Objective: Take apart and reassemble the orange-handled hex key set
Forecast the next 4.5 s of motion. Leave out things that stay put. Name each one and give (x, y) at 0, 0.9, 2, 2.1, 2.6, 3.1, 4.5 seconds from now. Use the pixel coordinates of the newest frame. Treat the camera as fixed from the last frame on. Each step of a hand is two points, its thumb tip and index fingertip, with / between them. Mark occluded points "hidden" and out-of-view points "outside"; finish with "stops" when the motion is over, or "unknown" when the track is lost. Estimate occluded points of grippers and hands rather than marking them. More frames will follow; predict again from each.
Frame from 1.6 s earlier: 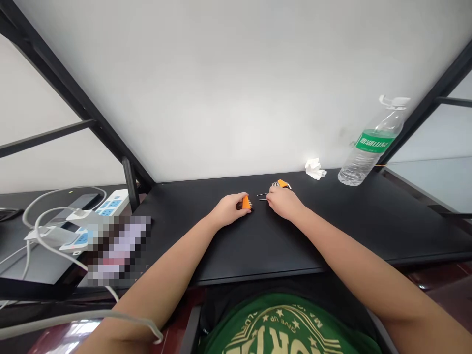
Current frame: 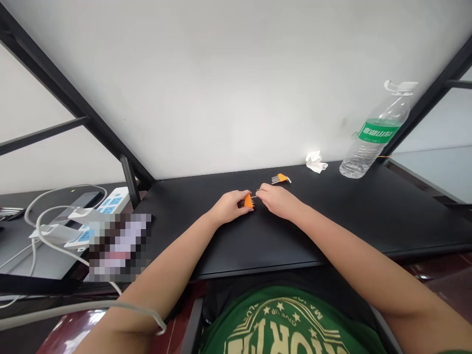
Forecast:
right hand: (264, 198)/(260, 203) (269, 194)/(267, 194) (264, 197)/(263, 202) (264, 196)/(263, 202) (262, 195)/(261, 201) (257, 197)/(256, 198) (266, 198)/(265, 202)

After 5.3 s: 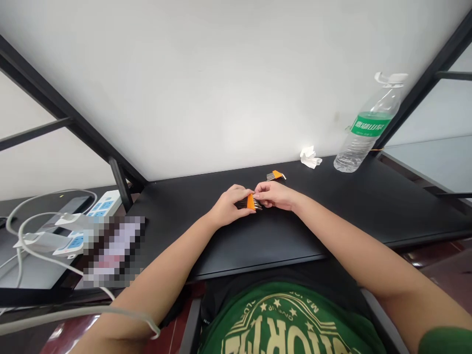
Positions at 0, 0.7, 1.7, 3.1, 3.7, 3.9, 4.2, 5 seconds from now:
orange hex key holder: (251, 203) (232, 185) stops
orange hex key holder: (277, 175) (262, 188) (245, 194) (237, 195) (238, 195) (239, 194) (246, 197) (241, 196)
bunch of silver hex keys: hidden hidden (251, 195) (264, 189) (262, 194) (256, 199) (252, 205) (252, 205)
left hand: (255, 211)/(256, 196) (238, 193)/(237, 181) (249, 200)/(248, 193) (239, 199)/(237, 197) (239, 200)/(240, 194) (240, 201)/(242, 191) (247, 203)/(250, 188) (243, 202)/(243, 192)
right hand: (252, 197)/(258, 196) (268, 193)/(267, 189) (249, 201)/(251, 195) (271, 182)/(274, 184) (270, 191)/(267, 190) (267, 197)/(263, 195) (252, 196)/(248, 192) (260, 184)/(267, 191)

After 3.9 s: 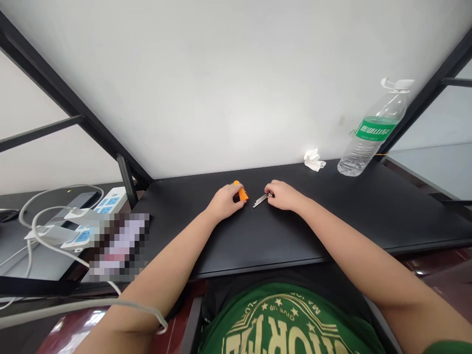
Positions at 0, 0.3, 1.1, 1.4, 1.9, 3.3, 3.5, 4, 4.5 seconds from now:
right hand: (270, 198)/(266, 196) (256, 197)/(252, 192) (264, 185)/(271, 192) (265, 189)/(271, 196) (267, 188)/(272, 193) (268, 196)/(268, 198) (272, 200)/(271, 200) (263, 193)/(262, 198) (264, 191)/(262, 197)

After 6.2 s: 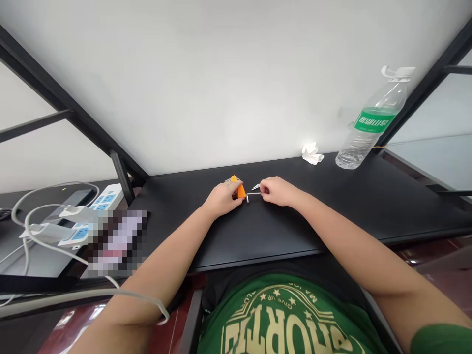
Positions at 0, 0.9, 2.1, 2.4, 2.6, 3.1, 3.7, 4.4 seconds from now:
silver hex key: hidden hidden hidden hidden hidden hidden (260, 191) (250, 189)
right hand: (265, 195)/(265, 196) (257, 196)/(251, 188) (259, 188)/(257, 192) (258, 189)/(255, 194) (254, 195)/(247, 197) (267, 186)/(264, 187) (268, 191)/(269, 194) (260, 188)/(256, 192)

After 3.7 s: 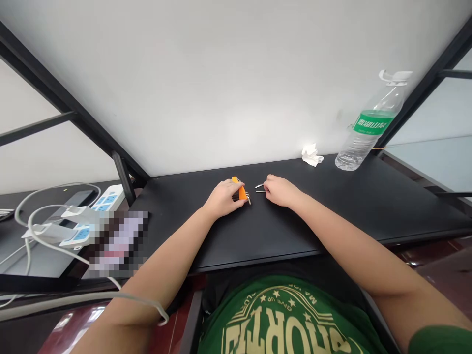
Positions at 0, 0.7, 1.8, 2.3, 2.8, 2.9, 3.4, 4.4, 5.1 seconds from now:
silver hex key: (260, 192) (251, 190) hidden hidden hidden hidden hidden hidden hidden
right hand: (268, 192)/(269, 195) (260, 189)/(256, 193) (259, 191)/(255, 193) (268, 186)/(264, 189) (268, 188)/(263, 191) (268, 188)/(266, 191) (265, 193)/(262, 195) (254, 192)/(250, 198) (259, 188)/(254, 190)

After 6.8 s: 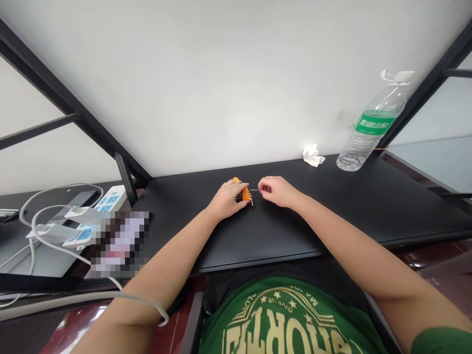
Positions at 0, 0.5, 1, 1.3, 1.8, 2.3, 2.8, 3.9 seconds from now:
small silver hex key: hidden hidden hidden hidden (264, 188) (254, 188) (253, 190) hidden
right hand: (265, 192)/(262, 194) (261, 188)/(259, 193) (255, 189)/(251, 191) (254, 189)/(256, 191) (271, 189)/(270, 193) (263, 192)/(261, 193) (261, 190)/(258, 196) (252, 204)/(249, 196)

